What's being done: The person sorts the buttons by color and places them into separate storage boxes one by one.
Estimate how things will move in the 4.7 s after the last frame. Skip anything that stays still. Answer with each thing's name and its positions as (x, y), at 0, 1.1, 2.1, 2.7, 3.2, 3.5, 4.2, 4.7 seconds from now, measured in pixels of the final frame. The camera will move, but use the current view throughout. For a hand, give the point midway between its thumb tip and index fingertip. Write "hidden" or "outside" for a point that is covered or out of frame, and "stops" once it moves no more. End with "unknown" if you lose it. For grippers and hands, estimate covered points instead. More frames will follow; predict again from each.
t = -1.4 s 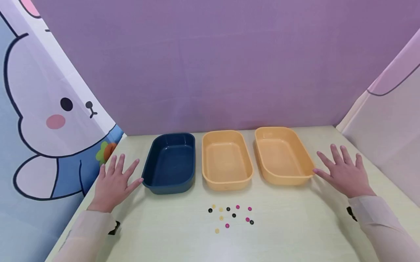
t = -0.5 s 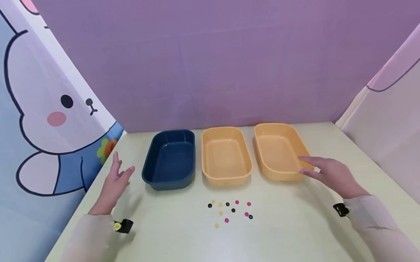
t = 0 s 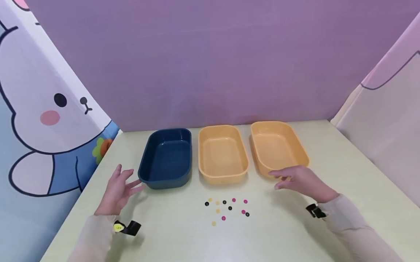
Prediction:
left hand: (122, 168) (140, 174) stops
right hand: (272, 182) (245, 206) (230, 206) (228, 207) (230, 207) stops

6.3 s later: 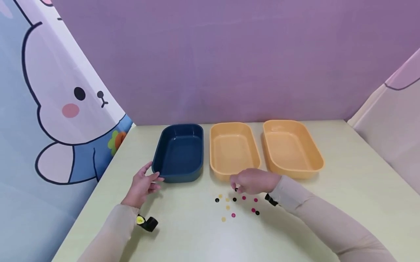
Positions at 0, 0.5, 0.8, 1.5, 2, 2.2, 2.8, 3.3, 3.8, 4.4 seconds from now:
small black button: (236, 189) (227, 172) (226, 169) (216, 161) (194, 155) (188, 154) (177, 152) (182, 167) stops
right hand: (236, 193) (227, 176) (225, 174) (216, 165) (193, 158) (186, 157) (177, 151) (178, 153) (188, 161) (222, 178)

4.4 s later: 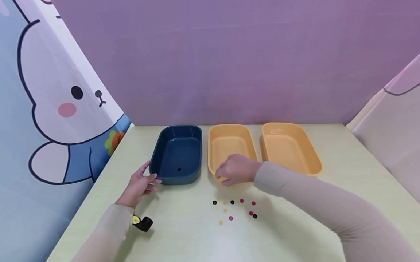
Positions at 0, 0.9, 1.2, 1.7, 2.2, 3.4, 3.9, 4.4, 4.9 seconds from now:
small black button: (255, 216) (255, 216) (255, 216) (255, 216) (254, 216) (216, 168) (191, 153) (177, 147) (172, 149)
right hand: (219, 182) (255, 215) (254, 216) (259, 214) (259, 214) (218, 168) (192, 154) (178, 148) (172, 151)

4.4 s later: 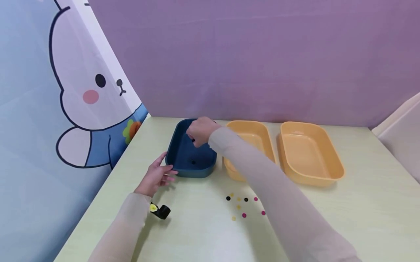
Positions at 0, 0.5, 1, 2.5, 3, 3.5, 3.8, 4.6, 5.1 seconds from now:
small black button: (194, 140) (188, 142) (188, 147) (191, 157) stops
right hand: (195, 141) (188, 144) (188, 149) (209, 171) (232, 180) (248, 186) (247, 194) (243, 204) (243, 205)

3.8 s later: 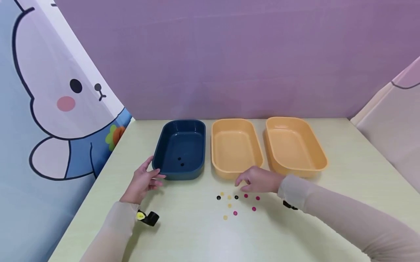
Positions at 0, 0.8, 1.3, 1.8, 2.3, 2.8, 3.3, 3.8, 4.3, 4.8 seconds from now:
small black button: (236, 197) (236, 197) (236, 198) (236, 198) (237, 197) (240, 191) (237, 183) (233, 178) (228, 175) (221, 167)
right hand: (238, 190) (234, 200) (234, 201) (235, 201) (236, 200) (238, 195) (236, 187) (232, 181) (226, 178) (219, 171)

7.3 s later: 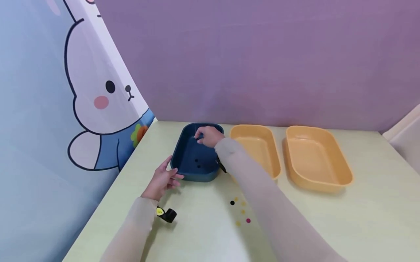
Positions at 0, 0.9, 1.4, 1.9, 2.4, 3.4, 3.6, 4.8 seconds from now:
small black button: (196, 139) (196, 148) (197, 149) (201, 163) stops
right hand: (195, 141) (193, 148) (194, 151) (196, 151) (199, 156) (231, 186) (230, 188) (230, 203)

